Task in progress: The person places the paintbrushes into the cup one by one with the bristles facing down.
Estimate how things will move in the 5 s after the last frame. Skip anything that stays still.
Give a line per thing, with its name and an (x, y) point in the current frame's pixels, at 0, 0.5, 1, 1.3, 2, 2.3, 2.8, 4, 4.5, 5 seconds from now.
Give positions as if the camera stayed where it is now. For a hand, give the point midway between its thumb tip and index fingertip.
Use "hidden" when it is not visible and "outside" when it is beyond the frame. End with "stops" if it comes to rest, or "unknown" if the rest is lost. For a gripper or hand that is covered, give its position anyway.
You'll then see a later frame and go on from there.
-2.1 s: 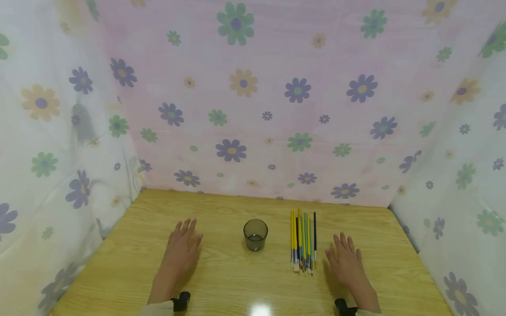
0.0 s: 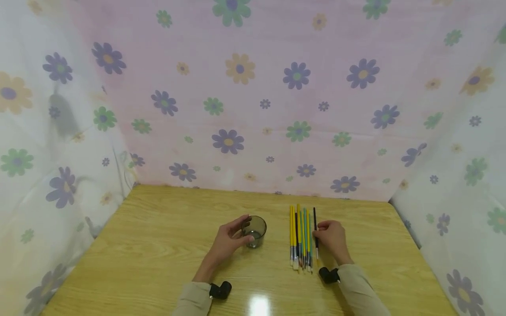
dark purple paintbrush: (315, 233) (317, 232) (320, 230) (319, 232) (298, 218) (295, 206) (282, 197) (264, 208) stops
right hand: (311, 230) (310, 230) (313, 226) (314, 227) (294, 215) (289, 203) (276, 199) (261, 207) (265, 214) (299, 219)

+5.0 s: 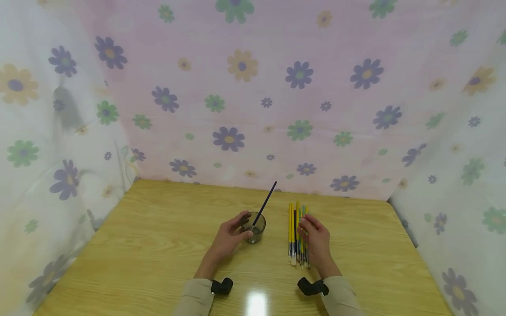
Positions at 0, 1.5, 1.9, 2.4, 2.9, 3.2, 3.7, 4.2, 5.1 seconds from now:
thin teal paintbrush: hidden (313, 236) (314, 236) (316, 236) (316, 233) (317, 233) (318, 233) (321, 231) (309, 216)
right hand: (298, 217) (310, 233) (310, 237) (310, 236) (312, 234) (312, 230) (312, 231) (316, 224) (306, 212)

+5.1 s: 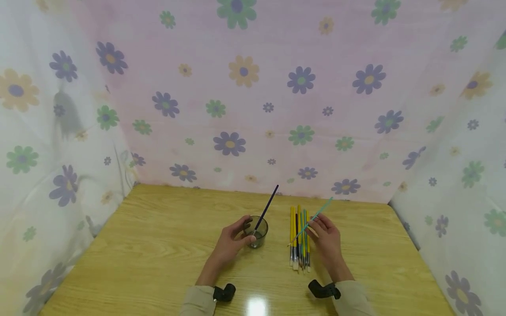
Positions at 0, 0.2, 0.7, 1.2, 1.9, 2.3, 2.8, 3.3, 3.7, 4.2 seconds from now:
thin teal paintbrush: (311, 221) (306, 218) (292, 209) (275, 212) (271, 212) (265, 212) stops
right hand: (308, 217) (303, 215) (285, 208) (268, 211) (265, 213) (267, 217) (275, 226) (293, 226) (311, 227) (313, 229)

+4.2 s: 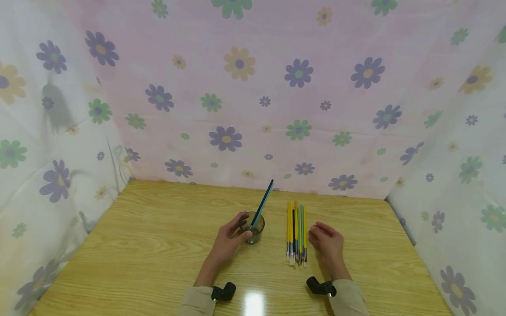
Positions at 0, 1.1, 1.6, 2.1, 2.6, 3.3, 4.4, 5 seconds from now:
yellow paintbrush: (305, 235) (305, 236) (307, 236) (309, 236) (310, 239) (312, 240) (293, 220) (287, 207)
right hand: (309, 225) (302, 229) (303, 229) (303, 230) (304, 229) (308, 230) (290, 215) (284, 205)

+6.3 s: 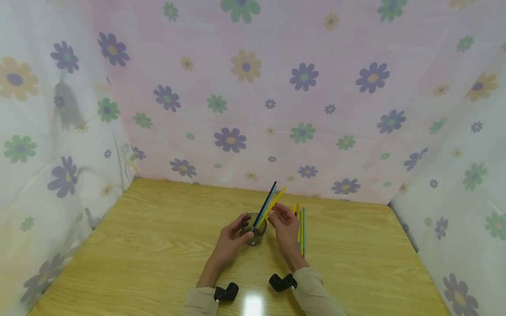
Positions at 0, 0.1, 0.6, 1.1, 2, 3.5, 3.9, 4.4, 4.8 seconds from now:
teal paintbrush: (304, 234) (304, 234) (304, 234) (304, 234) (304, 234) (311, 240) stops
right hand: (267, 208) (267, 210) (272, 219) (286, 228) (304, 232) (304, 236) (306, 236) stops

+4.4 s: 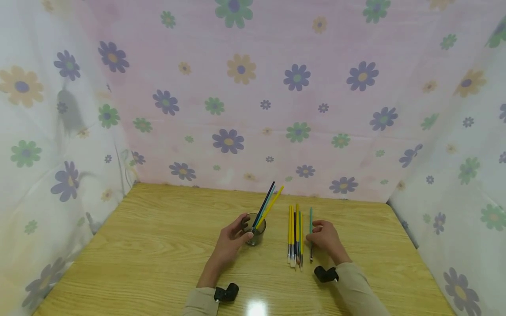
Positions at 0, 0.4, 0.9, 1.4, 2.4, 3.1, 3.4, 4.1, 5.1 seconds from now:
teal paintbrush: (311, 235) (312, 234) (313, 233) (310, 211) (283, 204) (277, 208) (274, 209) (268, 215) (265, 214)
right hand: (305, 231) (305, 231) (307, 229) (302, 213) (275, 205) (269, 210) (268, 211) (268, 211) (293, 223)

